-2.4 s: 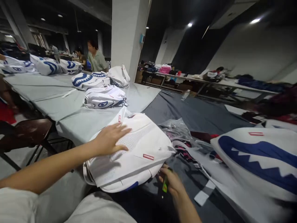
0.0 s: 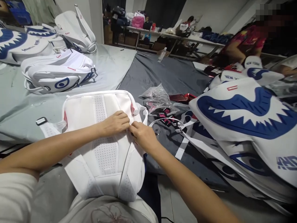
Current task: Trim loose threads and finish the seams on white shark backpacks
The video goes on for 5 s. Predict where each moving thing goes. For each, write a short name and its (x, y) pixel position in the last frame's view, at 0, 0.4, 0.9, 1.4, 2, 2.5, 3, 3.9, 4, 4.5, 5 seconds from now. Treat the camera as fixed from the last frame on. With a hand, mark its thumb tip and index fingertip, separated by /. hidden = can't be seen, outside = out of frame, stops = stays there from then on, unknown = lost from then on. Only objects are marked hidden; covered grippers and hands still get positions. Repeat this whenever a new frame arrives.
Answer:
white shark backpack: (103, 144) (103, 142) (106, 135) (109, 146) (109, 138) (108, 136) (106, 135) (104, 137) (104, 139) (103, 161) (115, 177)
green thread trimming tool: hidden hidden (145, 99) (150, 114) (156, 133) (147, 131) (146, 130) (153, 145) (153, 151) (147, 217) (135, 167)
left hand: (129, 126)/(125, 128) (124, 115)/(120, 111) (108, 91)/(100, 94) (128, 133)/(128, 123) (131, 133)/(128, 132) (130, 130)/(127, 133) (130, 130)/(126, 132) (129, 141)/(126, 144) (130, 143)/(126, 145) (120, 160)/(119, 166) (120, 137)/(129, 122)
right hand: (134, 130)/(131, 131) (131, 125)/(130, 126) (125, 93)/(122, 95) (142, 143)/(139, 140) (140, 127)/(140, 130) (134, 127)/(135, 133) (134, 126)/(134, 132) (139, 139)/(138, 140) (139, 144)/(138, 141) (132, 193)/(135, 184) (129, 156)/(123, 153)

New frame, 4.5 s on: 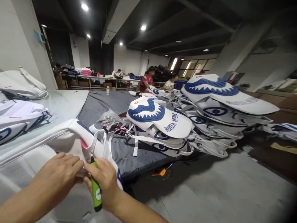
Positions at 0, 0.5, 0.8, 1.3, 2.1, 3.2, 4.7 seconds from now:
white shark backpack: (58, 170) (78, 193) (80, 194) (84, 187) (84, 185) (87, 181) (83, 181)
green thread trimming tool: (96, 188) (95, 174) (91, 190) (97, 159) (95, 159) (96, 158) (98, 156)
left hand: (77, 169)/(76, 174) (78, 156)/(82, 140) (84, 160)/(91, 138) (84, 157)/(90, 137) (81, 155)/(86, 136) (71, 154)/(81, 136) (71, 155)/(82, 136)
right hand: (85, 181)/(83, 169) (88, 168)/(83, 168) (86, 181)/(81, 179) (92, 157)/(94, 149) (95, 158)/(95, 146) stops

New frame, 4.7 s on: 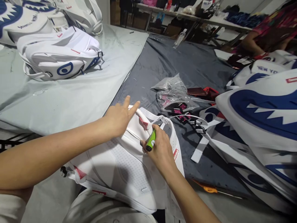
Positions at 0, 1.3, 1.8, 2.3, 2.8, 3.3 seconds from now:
white shark backpack: (130, 161) (125, 162) (139, 185) outside (130, 172) (133, 145)
green thread trimming tool: (151, 140) (137, 124) (165, 147) (220, 193) (221, 150) (177, 118)
left hand: (122, 123)/(138, 104) (128, 124)/(143, 106) unknown
right hand: (145, 140)/(150, 126) (141, 122)/(143, 111) unknown

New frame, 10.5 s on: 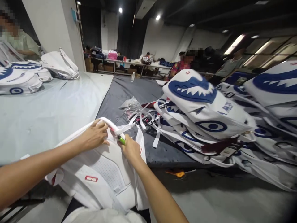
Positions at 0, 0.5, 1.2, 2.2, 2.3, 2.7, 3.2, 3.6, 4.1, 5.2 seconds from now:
white shark backpack: (100, 167) (104, 163) (96, 155) (95, 152) (95, 152) (93, 151) (94, 151) (94, 149) (100, 156) (97, 166)
green thread trimming tool: (122, 140) (136, 143) (135, 141) (126, 137) (127, 139) (127, 137) (129, 137) (129, 137) (132, 145) (113, 144)
left hand: (107, 140)/(102, 136) (114, 147)/(112, 140) (116, 145)/(115, 147) (115, 147)/(116, 148) (115, 147)/(115, 148) (115, 146)/(115, 149) (114, 146)/(115, 148) (114, 146)/(115, 149) (107, 140)/(104, 140) (93, 144)/(103, 122)
right hand: (120, 142)/(124, 140) (126, 139)/(127, 138) (124, 138)/(126, 142) (118, 139)/(121, 144) (118, 139)/(121, 144) (120, 139)/(122, 143) (121, 137)/(124, 142) (120, 139)/(122, 143) (120, 144)/(121, 143) (106, 140)/(106, 133)

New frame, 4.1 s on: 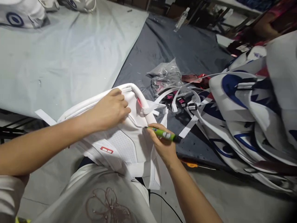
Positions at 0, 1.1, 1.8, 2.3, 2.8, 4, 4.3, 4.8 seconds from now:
white shark backpack: (116, 135) (111, 143) (112, 141) (110, 139) (108, 138) (108, 142) (112, 147) (112, 146)
green thread trimming tool: (163, 134) (135, 125) (121, 116) (144, 125) (121, 125) (130, 128) (106, 137) (98, 112)
left hand: (128, 118)/(123, 118) (108, 117)/(126, 90) (109, 114)/(120, 92) (112, 114)/(120, 92) (110, 113)/(118, 91) (102, 108)/(116, 90) (95, 110)/(113, 87) (88, 117)/(95, 85)
right hand: (145, 128)/(146, 126) (126, 118)/(128, 109) (123, 116)/(124, 104) (129, 117)/(130, 113) (118, 125)/(113, 122) (120, 124)/(115, 123) (112, 137)/(105, 133) (97, 115)/(101, 111)

